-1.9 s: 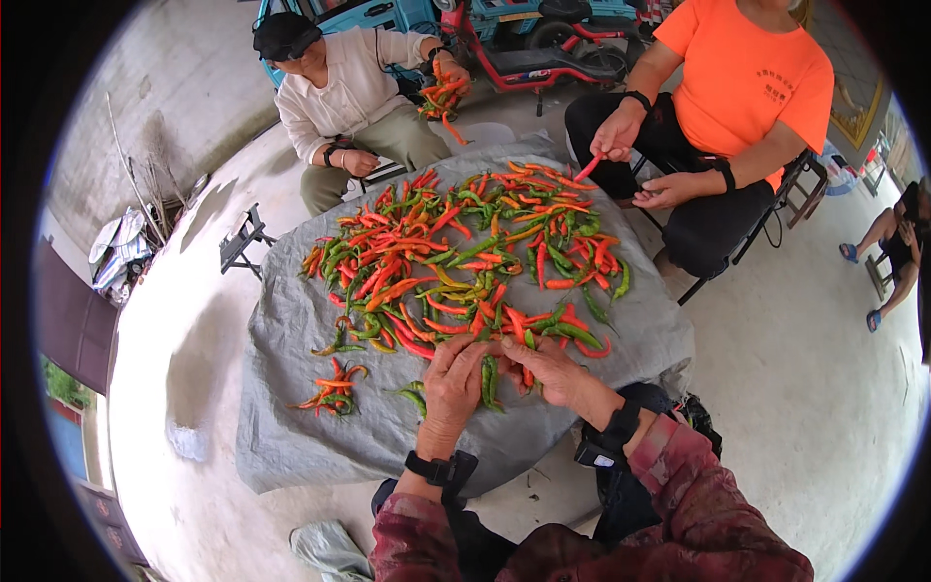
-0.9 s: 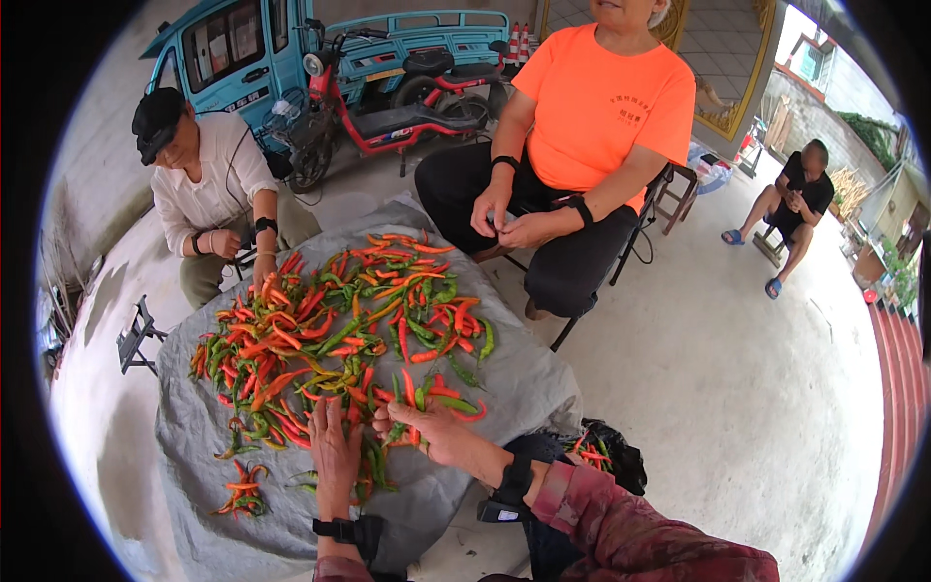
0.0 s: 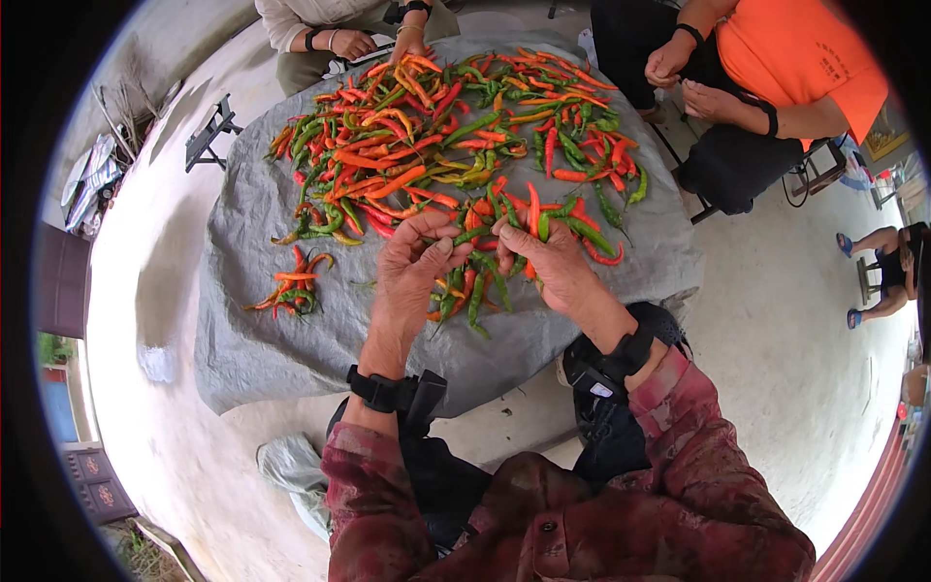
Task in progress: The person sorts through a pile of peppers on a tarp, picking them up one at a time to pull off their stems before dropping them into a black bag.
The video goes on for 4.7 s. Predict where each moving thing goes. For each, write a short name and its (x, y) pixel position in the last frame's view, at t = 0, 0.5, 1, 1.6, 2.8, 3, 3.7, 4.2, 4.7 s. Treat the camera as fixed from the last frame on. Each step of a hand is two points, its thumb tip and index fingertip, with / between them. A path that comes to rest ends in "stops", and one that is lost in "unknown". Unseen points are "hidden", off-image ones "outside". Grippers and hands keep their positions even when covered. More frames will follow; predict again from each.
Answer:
bunch of green and red peppers: (532, 228) (552, 212) (577, 215) (539, 224) (562, 216) (526, 231) (563, 214) (561, 205) (547, 215)
thick orange pepper: (528, 264) (528, 264) (528, 264) (528, 264) (528, 264) (509, 300) (508, 322) stops
left hand: (444, 240)/(443, 217) (437, 226)/(435, 214) (463, 251)/(472, 230) (502, 264)/(490, 249) (489, 258)/(499, 238) (457, 254)/(464, 239) (475, 244)/(473, 226) (498, 237)/(498, 224) (484, 247)/(492, 234)
right hand: (505, 224)/(498, 232) (519, 215)/(517, 210) (550, 200)/(547, 204) (505, 226)/(506, 229) (573, 234)/(576, 206) (532, 244)/(530, 217) (537, 213)/(536, 212) (536, 204)/(536, 210) (526, 213)/(521, 209)

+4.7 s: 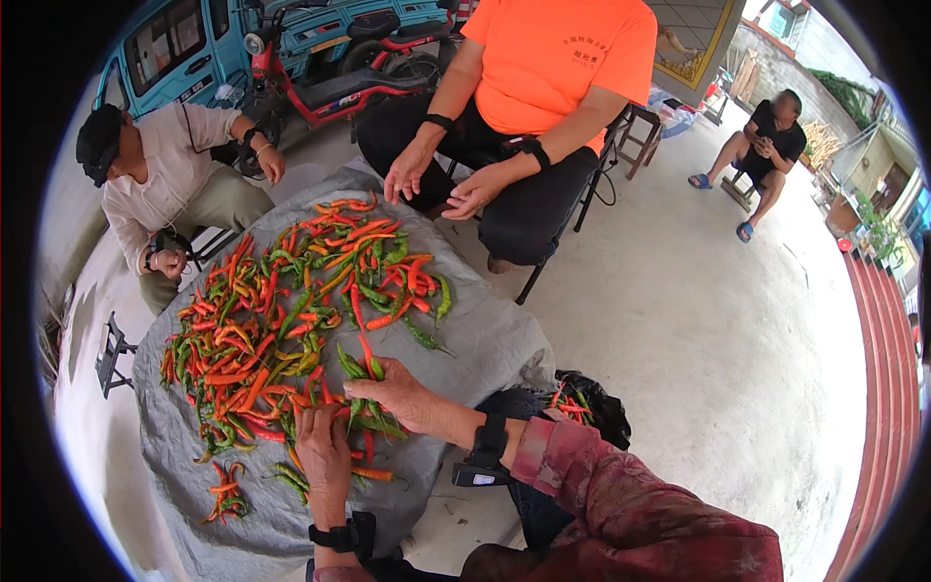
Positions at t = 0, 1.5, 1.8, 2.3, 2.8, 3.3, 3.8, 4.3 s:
bunch of green and red peppers: (364, 378) (362, 389) (363, 392) (383, 348) (389, 344) (360, 383) (372, 361) (369, 360)
left hand: (335, 422)/(335, 410) (353, 422)/(354, 418) (355, 425)/(354, 428) (364, 422)/(362, 410) (342, 419)/(336, 402) (360, 424)/(351, 411) (307, 404)/(290, 388) (336, 452)/(330, 443)
right hand: (344, 387)/(343, 383) (345, 389)/(339, 387) (342, 394)/(341, 390) (367, 346)/(369, 339) (374, 342)/(372, 335) (342, 399)/(343, 375) (358, 375)/(360, 362) (353, 377)/(353, 363)

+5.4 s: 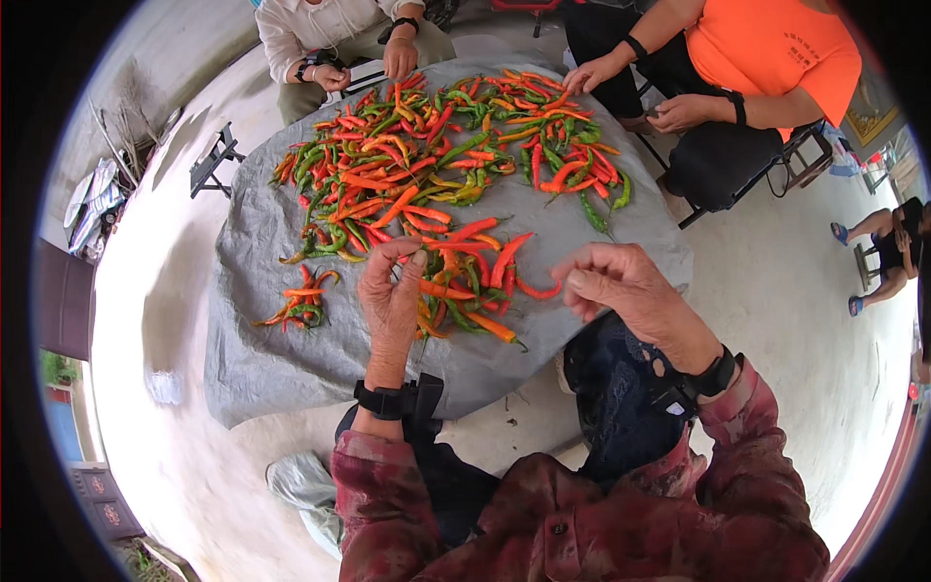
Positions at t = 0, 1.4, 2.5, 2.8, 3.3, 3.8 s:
bunch of orange peppers: hidden (494, 254) (539, 222) (544, 222) (515, 238) (546, 229)
left hand: (427, 255)/(421, 251) (480, 285)/(468, 284) (472, 259)/(469, 252) (440, 265)/(435, 257) (472, 272)/(459, 254) (460, 270)/(457, 258)
right hand: (573, 277)/(561, 284) (482, 252)/(481, 269) (531, 204)/(519, 216) (537, 200)/(528, 216) (491, 239)/(491, 246) (531, 207)/(521, 213)

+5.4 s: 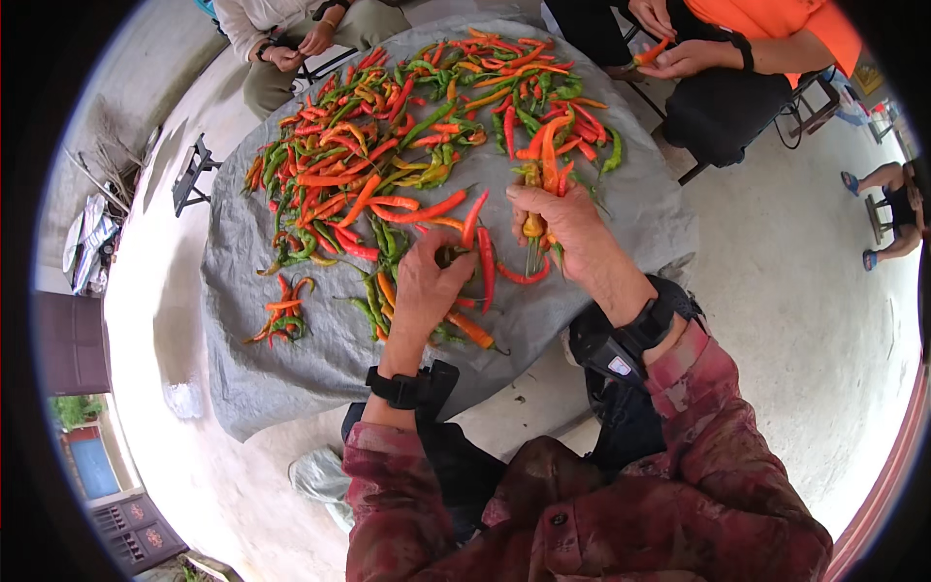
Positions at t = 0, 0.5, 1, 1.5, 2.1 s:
bunch of orange peppers: (544, 196) (491, 234) (522, 205) (487, 237) (490, 242)
straight red pepper: (473, 220) (456, 218) (491, 184) (457, 210) (460, 202)
curved green pepper: hidden hidden (414, 252) (442, 253) (454, 241)
left hand: (472, 256)/(455, 248) (468, 251)/(460, 237) (415, 239)/(424, 234) (435, 242)/(436, 206) (442, 242)/(424, 184)
right hand: (514, 185)/(516, 190) (461, 239)/(461, 235) (497, 194)/(491, 202) (454, 246)/(453, 234) (455, 247)/(454, 241)

